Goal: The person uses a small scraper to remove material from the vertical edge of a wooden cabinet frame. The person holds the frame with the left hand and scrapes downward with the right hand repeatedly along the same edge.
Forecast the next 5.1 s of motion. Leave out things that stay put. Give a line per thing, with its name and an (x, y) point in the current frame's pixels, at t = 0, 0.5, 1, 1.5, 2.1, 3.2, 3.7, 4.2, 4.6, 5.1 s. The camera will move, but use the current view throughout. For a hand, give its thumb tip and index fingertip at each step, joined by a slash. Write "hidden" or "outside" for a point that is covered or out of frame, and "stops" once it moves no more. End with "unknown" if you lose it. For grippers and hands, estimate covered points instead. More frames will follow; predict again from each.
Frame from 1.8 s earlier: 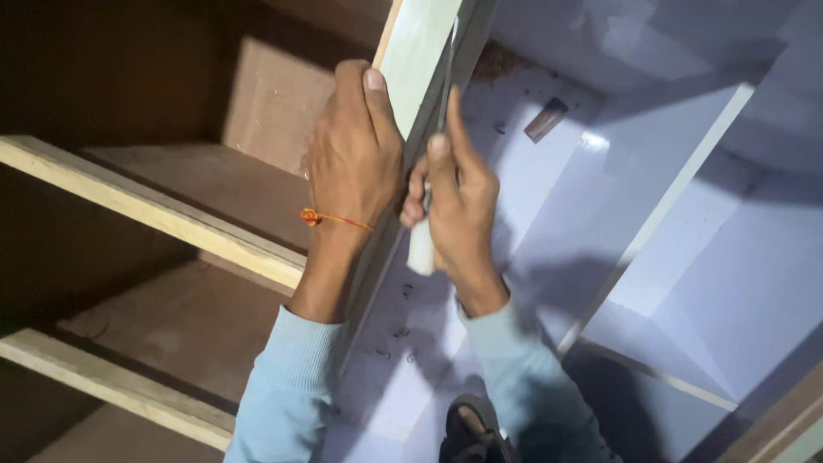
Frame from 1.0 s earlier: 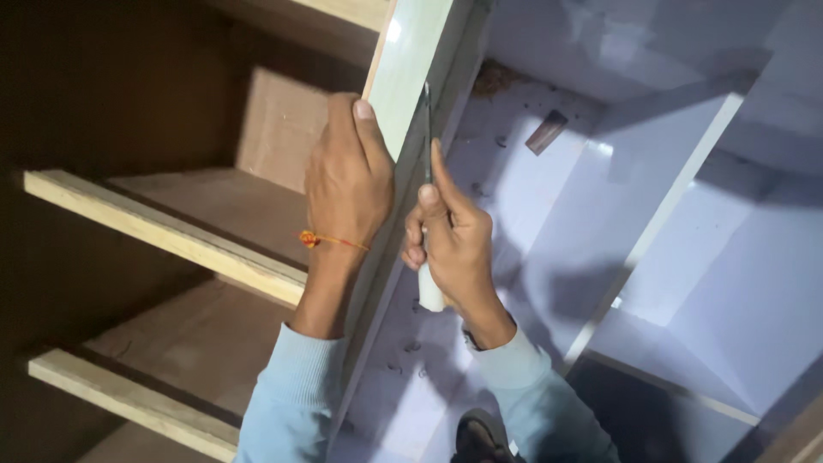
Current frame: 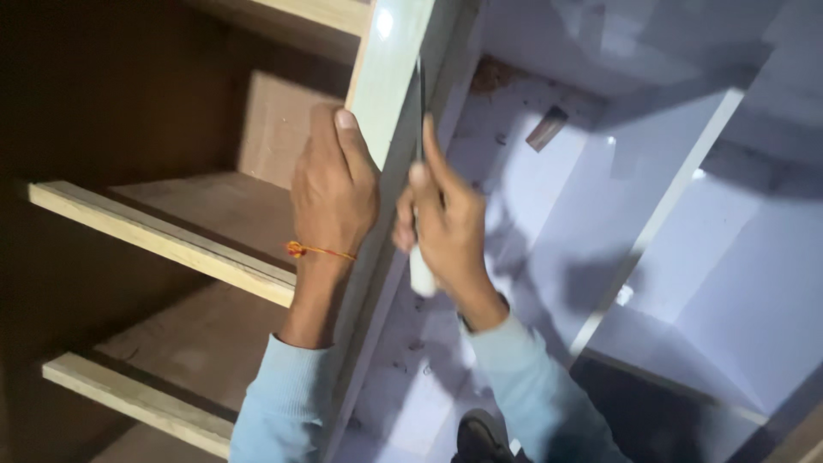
flat metal scraper blade: (420, 170) (423, 177) (430, 138) (423, 168) (416, 174) (423, 121) (417, 117) (431, 97) (437, 88) (424, 97)
left hand: (346, 110)/(350, 112) (346, 112)/(352, 126) (348, 129)/(352, 138) (338, 108)/(344, 117) (333, 113)/(338, 122) (317, 114)/(328, 139) (312, 117)/(321, 135) (316, 106)/(325, 154) (318, 111)/(331, 156) (323, 111)/(335, 150)
right hand: (420, 164)/(428, 115) (415, 157)/(424, 104) (424, 166)/(434, 116) (417, 163)/(420, 116) (416, 186)/(415, 140) (429, 137)/(426, 110) (420, 149)/(417, 120) (432, 116)/(430, 98) (434, 106)/(435, 90) (427, 122)/(430, 105)

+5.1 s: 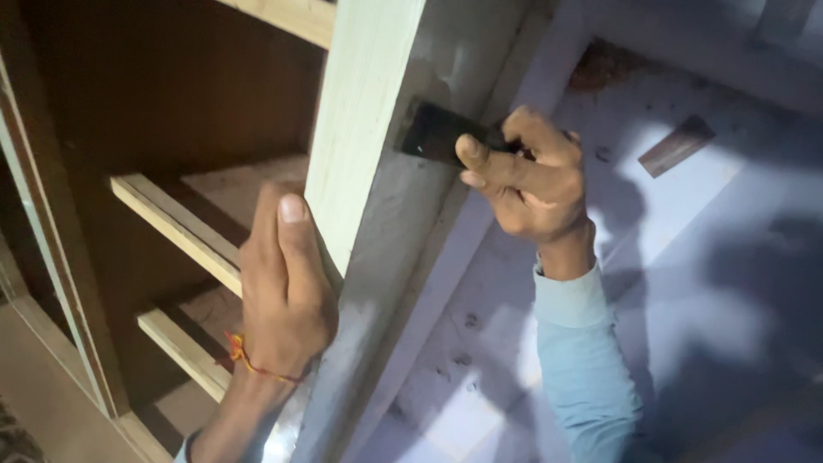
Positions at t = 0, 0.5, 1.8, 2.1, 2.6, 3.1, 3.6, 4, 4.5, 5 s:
flat metal scraper blade: (460, 141) (453, 148) (430, 194) (431, 195) (431, 203) (432, 198) (438, 173) (431, 221) (436, 174) (430, 210)
right hand: (466, 169)/(462, 160) (442, 169)/(440, 147) (420, 259)/(431, 212) (422, 253)/(432, 205) (420, 239)/(431, 192) (418, 244)/(427, 195) (424, 243)/(437, 188) (421, 244)/(433, 189) (423, 247)/(438, 191) (420, 241)/(432, 187)

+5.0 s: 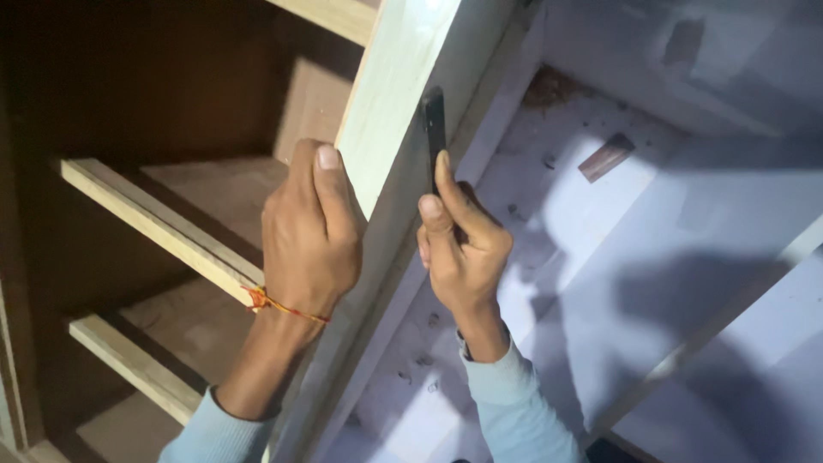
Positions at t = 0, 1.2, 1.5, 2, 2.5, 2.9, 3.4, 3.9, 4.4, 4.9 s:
flat metal scraper blade: (437, 170) (443, 167) (446, 156) (439, 196) (436, 195) (440, 184) (445, 180) (441, 201) (482, 154) (567, 383)
left hand: (324, 142)/(339, 170) (324, 162)/(338, 190) (326, 163)/(337, 191) (314, 147)/(330, 174) (319, 138)/(333, 165) (322, 144)/(335, 170) (327, 144)/(341, 170) (328, 143)/(340, 166) (345, 137)/(355, 160) (380, 255)/(376, 226)
right hand: (429, 196)/(439, 151) (426, 196)/(441, 145) (430, 200)/(444, 151) (429, 204)/(438, 160) (426, 186)/(435, 140) (429, 203)/(441, 157) (431, 185)/(444, 134) (434, 184)/(446, 136) (473, 148)/(496, 97) (537, 396)/(585, 367)

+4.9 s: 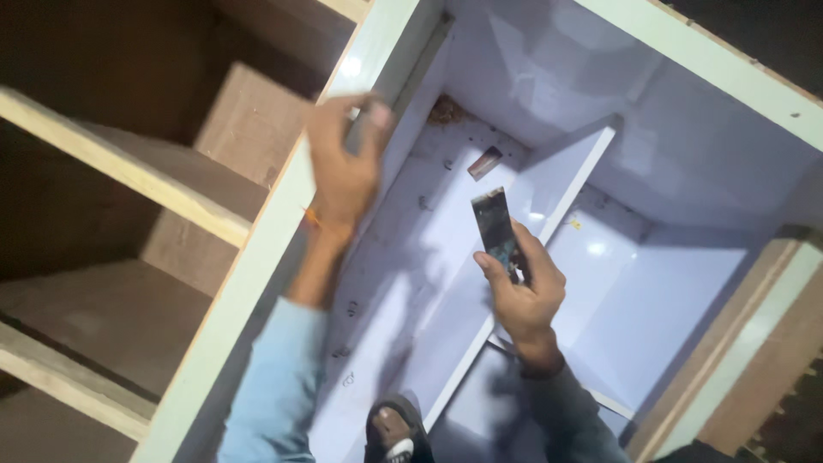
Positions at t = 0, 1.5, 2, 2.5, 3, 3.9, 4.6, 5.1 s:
flat metal scraper blade: (498, 234) (439, 232) (258, 189) (366, 232) (420, 201) (384, 133) (386, 117) (394, 135)
left hand: (381, 107)/(372, 95) (445, 250)/(440, 243) (312, 202)/(251, 207) (391, 226)/(376, 220) (458, 211)/(418, 177) (431, 187)/(401, 157) (439, 171)/(406, 144) (358, 133)/(314, 53)
right hand: (478, 252)/(508, 218) (435, 276)/(452, 241) (478, 281)/(481, 260) (437, 270)/(422, 255) (424, 247)/(417, 222) (357, 208)/(370, 175) (390, 177)/(387, 179) (400, 162)/(401, 133)

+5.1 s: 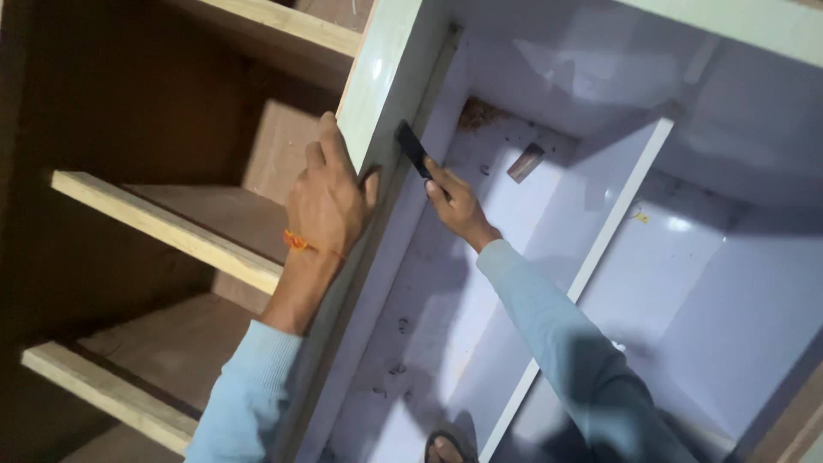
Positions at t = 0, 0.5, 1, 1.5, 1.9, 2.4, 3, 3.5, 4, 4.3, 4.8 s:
flat metal scraper blade: (420, 159) (430, 152) (423, 160) (427, 161) (423, 151) (426, 164) (421, 163) (418, 177) (411, 166) stops
left hand: (375, 173)/(324, 108) (385, 173)/(335, 109) (386, 174)/(337, 108) (390, 159)/(338, 89) (391, 148)/(341, 95) (387, 129)/(342, 91) (380, 129)/(346, 97) (381, 118)/(347, 84) (373, 120)/(349, 93) stops
right hand: (429, 185)/(427, 156) (435, 160)/(428, 148) (435, 172)/(426, 161) (436, 160)/(427, 150) (435, 162)/(429, 160) (433, 160)/(425, 150) (433, 179)/(425, 169) (423, 185)/(419, 173) (425, 197)/(419, 176) (423, 200)/(417, 176) (422, 204)/(417, 178)

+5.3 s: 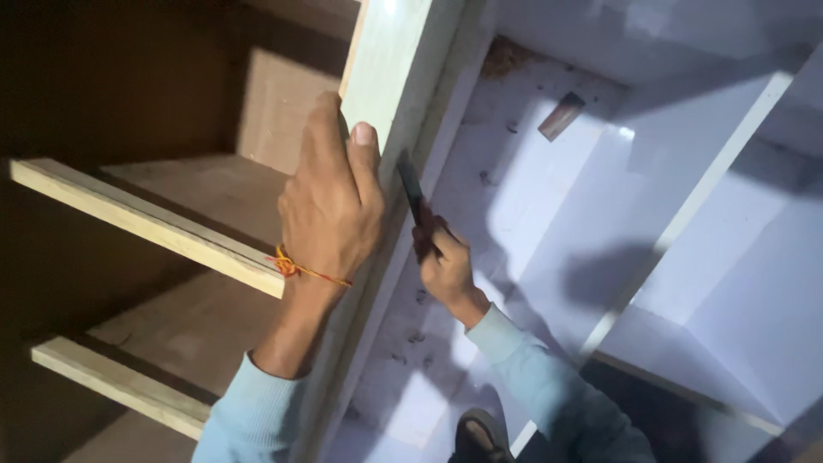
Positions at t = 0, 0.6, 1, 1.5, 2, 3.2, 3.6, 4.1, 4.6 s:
flat metal scraper blade: (418, 206) (416, 203) (427, 170) (416, 185) (407, 178) (421, 126) (396, 179) (410, 162) (420, 158)
left hand: (363, 118)/(336, 77) (362, 126)/(334, 93) (368, 137)/(340, 100) (362, 117)/(338, 80) (351, 117)/(328, 72) (353, 120)/(328, 82) (357, 108)/(330, 74) (364, 98)/(335, 56) (364, 116)/(333, 87)
right hand: (422, 205)/(419, 173) (426, 224)/(426, 183) (430, 227)/(435, 183) (427, 216)/(433, 168) (420, 232)/(427, 188) (418, 203)/(428, 148) (408, 228)/(412, 178) (415, 197)/(423, 148) (412, 196)/(423, 136)

